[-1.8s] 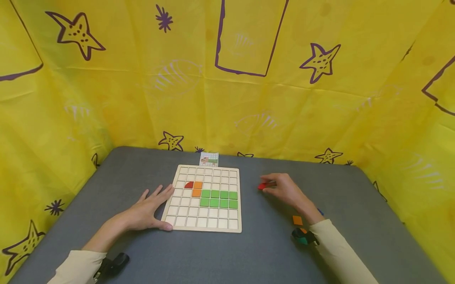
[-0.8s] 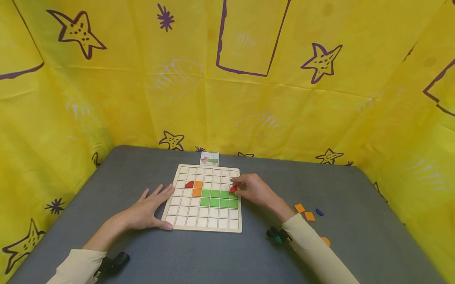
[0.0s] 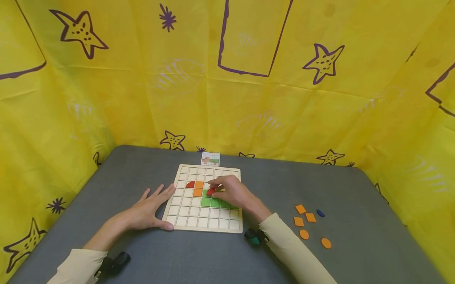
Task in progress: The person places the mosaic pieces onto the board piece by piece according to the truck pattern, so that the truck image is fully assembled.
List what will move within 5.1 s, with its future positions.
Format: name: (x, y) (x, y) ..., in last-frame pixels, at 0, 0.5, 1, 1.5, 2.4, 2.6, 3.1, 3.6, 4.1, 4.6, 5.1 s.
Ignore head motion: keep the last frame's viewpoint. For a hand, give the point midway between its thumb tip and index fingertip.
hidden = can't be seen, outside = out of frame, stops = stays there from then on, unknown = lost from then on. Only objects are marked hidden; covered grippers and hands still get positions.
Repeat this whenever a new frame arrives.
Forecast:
red quarter-circle mosaic piece: (210, 192) (200, 191) (186, 190) (180, 191) stops
right hand: (206, 192) (195, 191) (180, 190) (174, 191) (173, 192) (175, 192) (192, 189) (218, 184) (237, 185) (258, 191) (280, 200)

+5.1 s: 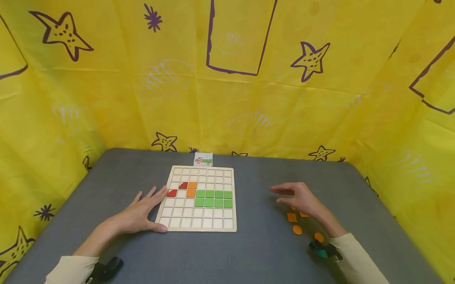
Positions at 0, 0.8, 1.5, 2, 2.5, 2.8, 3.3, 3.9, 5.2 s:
orange square mosaic piece: (294, 208) (293, 205) (284, 201) (266, 196) (252, 195) (241, 190) (224, 191) (204, 198) (189, 202)
right hand: (272, 197) (290, 206) (281, 202) (263, 198) (247, 197) (237, 191) (219, 193) (197, 199) (182, 205)

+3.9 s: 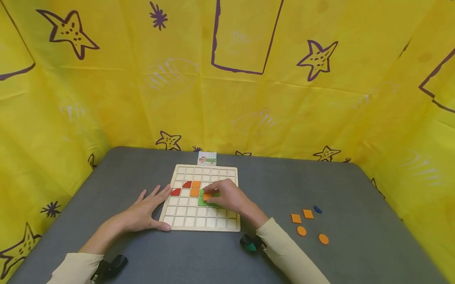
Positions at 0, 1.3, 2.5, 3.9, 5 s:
orange square mosaic piece: (208, 197) (192, 201) stops
right hand: (201, 199) (186, 204) (210, 199) (278, 200) (306, 215)

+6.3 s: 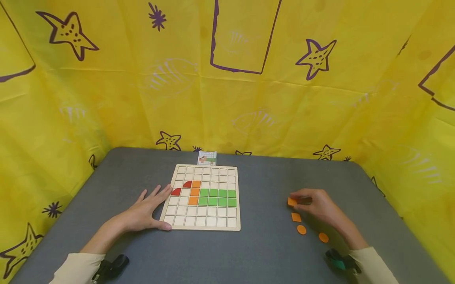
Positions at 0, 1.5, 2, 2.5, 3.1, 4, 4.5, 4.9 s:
orange square mosaic piece: (292, 202) (251, 195) (238, 194) (225, 196) (206, 197) (183, 200) stops
right hand: (291, 204) (248, 197) (234, 197) (220, 198) (201, 199) (178, 203) (176, 204) (182, 202)

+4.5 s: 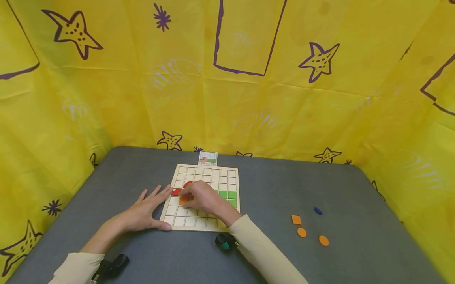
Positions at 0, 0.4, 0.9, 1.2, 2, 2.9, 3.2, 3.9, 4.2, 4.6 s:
right hand: (177, 204) (183, 202) (200, 201) (209, 200) (244, 200) (287, 210) (296, 214) (295, 222) (294, 221) (292, 215)

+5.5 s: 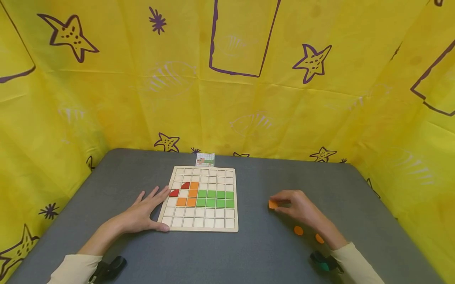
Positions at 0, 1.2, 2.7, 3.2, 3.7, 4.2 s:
orange square mosaic piece: (273, 204) (243, 203) (207, 200) (194, 195) (178, 199) (173, 200)
right hand: (271, 207) (239, 206) (202, 203) (190, 199) (172, 201) (168, 201)

